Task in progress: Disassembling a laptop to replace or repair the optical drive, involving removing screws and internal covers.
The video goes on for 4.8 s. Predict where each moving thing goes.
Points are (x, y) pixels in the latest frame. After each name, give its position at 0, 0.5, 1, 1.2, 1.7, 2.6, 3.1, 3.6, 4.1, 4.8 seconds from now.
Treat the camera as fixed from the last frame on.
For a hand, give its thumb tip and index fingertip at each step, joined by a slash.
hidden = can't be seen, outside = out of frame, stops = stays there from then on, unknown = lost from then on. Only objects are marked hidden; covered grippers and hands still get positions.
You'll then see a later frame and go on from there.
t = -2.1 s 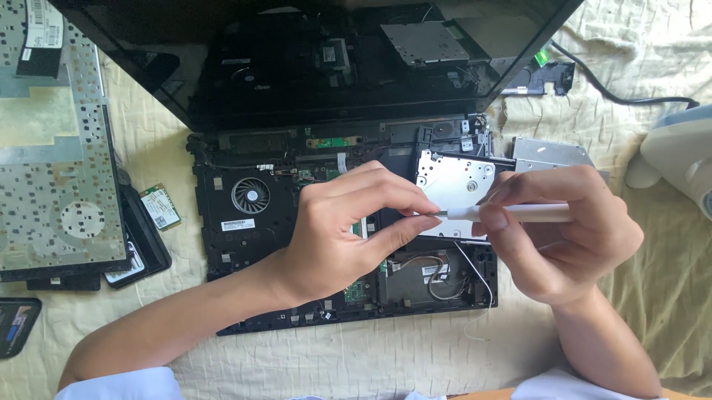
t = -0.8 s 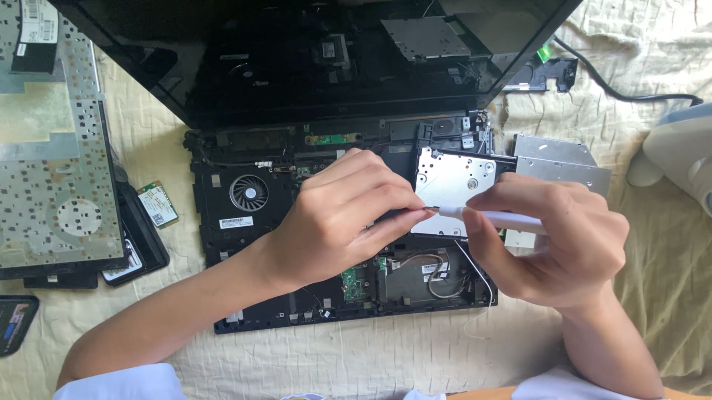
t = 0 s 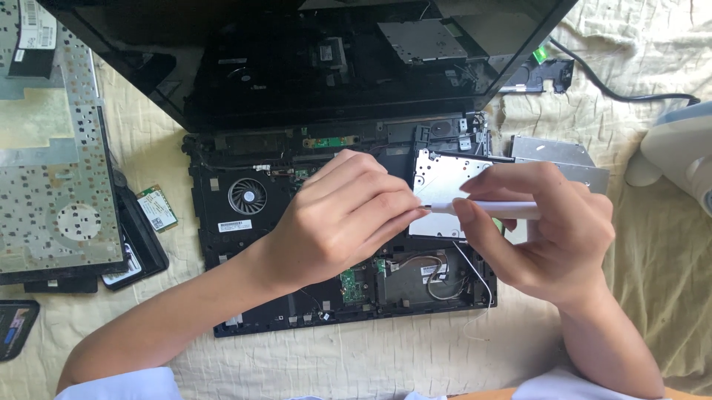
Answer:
white screwdriver: (492, 209) (468, 185) (462, 188) (453, 185) (444, 195) (428, 214) (426, 208) (433, 215) (421, 209) (426, 217)
left hand: (424, 209)/(417, 200) (400, 194)/(403, 173) (393, 190)/(401, 175) (388, 190)/(402, 174) (413, 210)/(406, 196) (418, 221)/(424, 209) (409, 213)/(428, 211) (419, 216)/(425, 209) (413, 223)/(429, 208) (408, 214)/(424, 211)
right hand: (463, 200)/(480, 181) (441, 183)/(454, 145) (438, 185)/(444, 146) (428, 175)/(442, 146) (412, 183)/(418, 145) (403, 208)/(445, 215) (450, 210)/(436, 196) (411, 203)/(462, 230) (426, 207)/(455, 228) (436, 225)/(437, 211)

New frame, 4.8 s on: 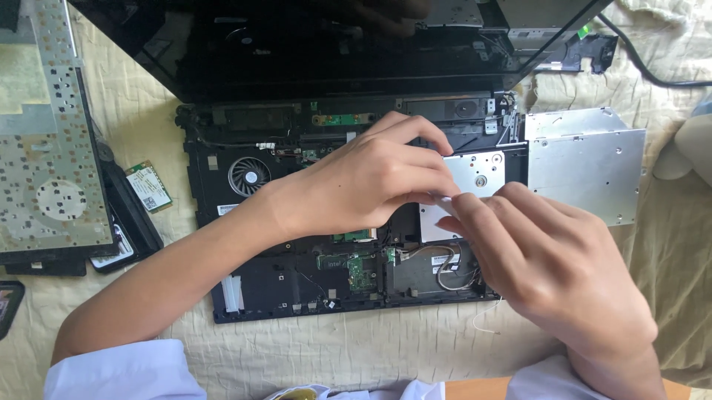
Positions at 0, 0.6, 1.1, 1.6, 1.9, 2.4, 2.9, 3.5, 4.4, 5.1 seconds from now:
white screwdriver: (445, 204) (439, 204) hidden hidden hidden (432, 199) (425, 192) (472, 155) (548, 97) (536, 95)
silver optical drive: (469, 181) (469, 181) (469, 181) (469, 181) (469, 181) (469, 181) (469, 181) (469, 181) (467, 200) (468, 197)
left hand: (423, 200)/(442, 198) (427, 206)/(436, 199) (421, 205)/(439, 206) (417, 197)/(440, 201) (415, 195)/(444, 198) (403, 175)/(433, 169) (400, 168)/(424, 147) (397, 165)/(418, 148) (404, 170)/(423, 150) (404, 167)/(427, 146)
right hand: (456, 213)/(460, 200) (451, 219)/(450, 196) (455, 227)/(441, 197) (456, 204)/(447, 199) (454, 198)/(450, 199) (456, 207)/(447, 199) (445, 215)/(437, 203) (441, 203)/(436, 203) (517, 88)/(528, 97) (506, 89)/(518, 98)

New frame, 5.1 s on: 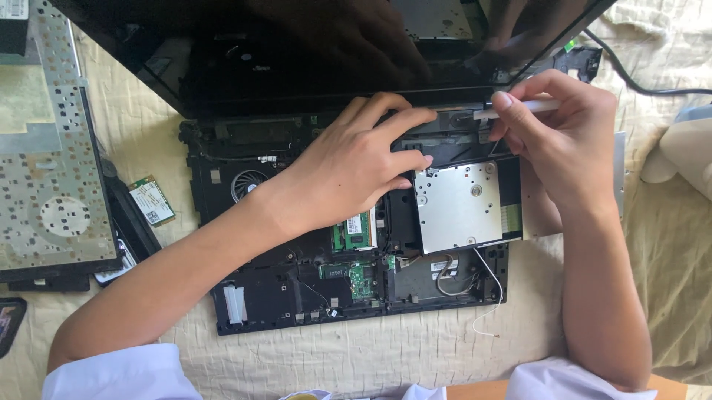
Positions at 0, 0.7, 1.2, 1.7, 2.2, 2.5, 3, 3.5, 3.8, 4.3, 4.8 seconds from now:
white screwdriver: (523, 108) (519, 109) (519, 111) (511, 119) (507, 176) (496, 207) (572, 175) (543, 222) (538, 224) (526, 216) (503, 186)
silver optical drive: (459, 206) (458, 206) (457, 206) (457, 204) (468, 226) stops
left hand: (398, 177)/(419, 156) (398, 177)/(419, 157) (398, 177)/(418, 158) (398, 177)/(417, 156) (454, 205)/(459, 195) (464, 249)/(468, 255) (453, 204)/(462, 197) (445, 192)/(474, 188) (446, 193)/(468, 189) (440, 187)/(460, 182) (446, 198)/(461, 147)
right hand: (494, 102)/(506, 110) (492, 104)/(500, 109) (490, 107)/(498, 112) (491, 111)/(498, 119) (508, 155)/(508, 164) (489, 196)/(493, 200) (551, 155)/(566, 163) (509, 198)/(527, 215) (504, 202)/(520, 221) (485, 193)/(503, 210) (462, 171)/(481, 181)

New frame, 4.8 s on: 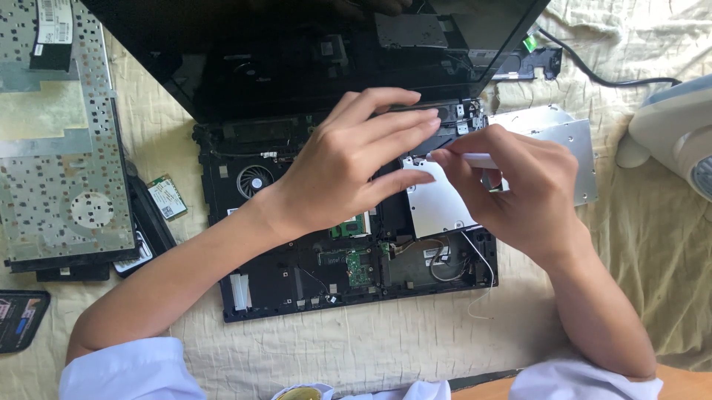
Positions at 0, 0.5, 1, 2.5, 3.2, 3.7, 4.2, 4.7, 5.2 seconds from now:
white screwdriver: (476, 161) (453, 158) (440, 161) (425, 157) (423, 163) (432, 183) (429, 182) (425, 181) (413, 167)
left hand: (427, 176)/(435, 129) (406, 152)/(418, 140) (382, 157)/(400, 143) (408, 171)/(420, 155) (406, 170)/(420, 157) (413, 177)/(430, 167) (405, 169)/(423, 156) (397, 172)/(416, 158) (395, 174)/(412, 162)
right hand: (440, 152)/(456, 159) (433, 157)/(443, 159) (417, 152)/(434, 150) (428, 170)/(437, 129) (433, 214)/(417, 137) (404, 236)/(448, 112) (358, 221)/(391, 87) (347, 219)/(368, 117) (348, 215)/(405, 94)

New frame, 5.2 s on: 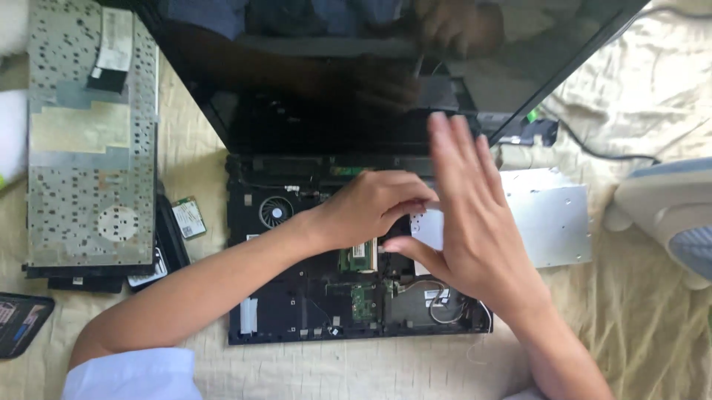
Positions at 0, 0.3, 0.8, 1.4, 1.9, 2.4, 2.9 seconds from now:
white screwdriver: (434, 206) (429, 201) hidden hidden (668, 249) (664, 185) hidden
left hand: (418, 211)/(433, 201) (416, 207)/(433, 195) (414, 210)/(427, 203) (421, 212)/(434, 201) (424, 197)/(434, 193) (431, 193)/(439, 182) (438, 195)/(445, 189)
right hand: (378, 239)/(436, 142) (377, 250)/(415, 142) (386, 246)/(402, 169) (422, 217)/(443, 187) (624, 246)/(652, 214) (678, 167)/(661, 166) (562, 141)/(595, 98)

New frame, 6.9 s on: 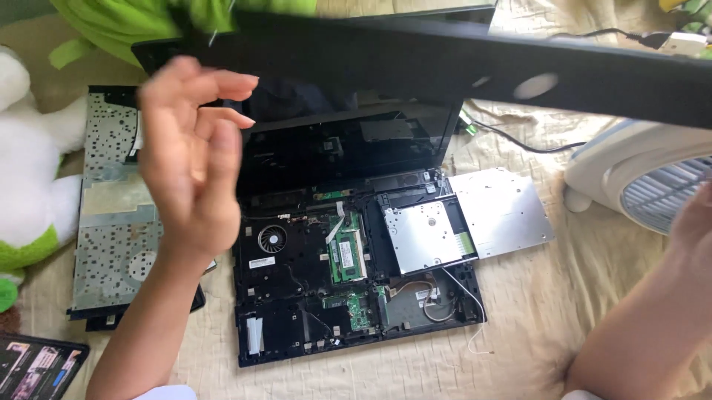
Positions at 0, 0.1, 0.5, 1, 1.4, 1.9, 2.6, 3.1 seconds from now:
white screwdriver: hidden hidden (620, 164) (516, 274) (545, 301) (546, 296) (547, 253) (530, 236)
long black plastic cover strip: hidden (430, 91) (355, 120) (420, 190) (431, 221) (431, 216) (454, 177) (436, 195)
left hand: (231, 122)/(204, 62) (193, 128)/(173, 51) (164, 156)/(138, 123) (238, 209)/(225, 226) (259, 252)/(229, 258) (268, 249)/(240, 255) (304, 203)/(288, 183) (319, 208)/(306, 206)

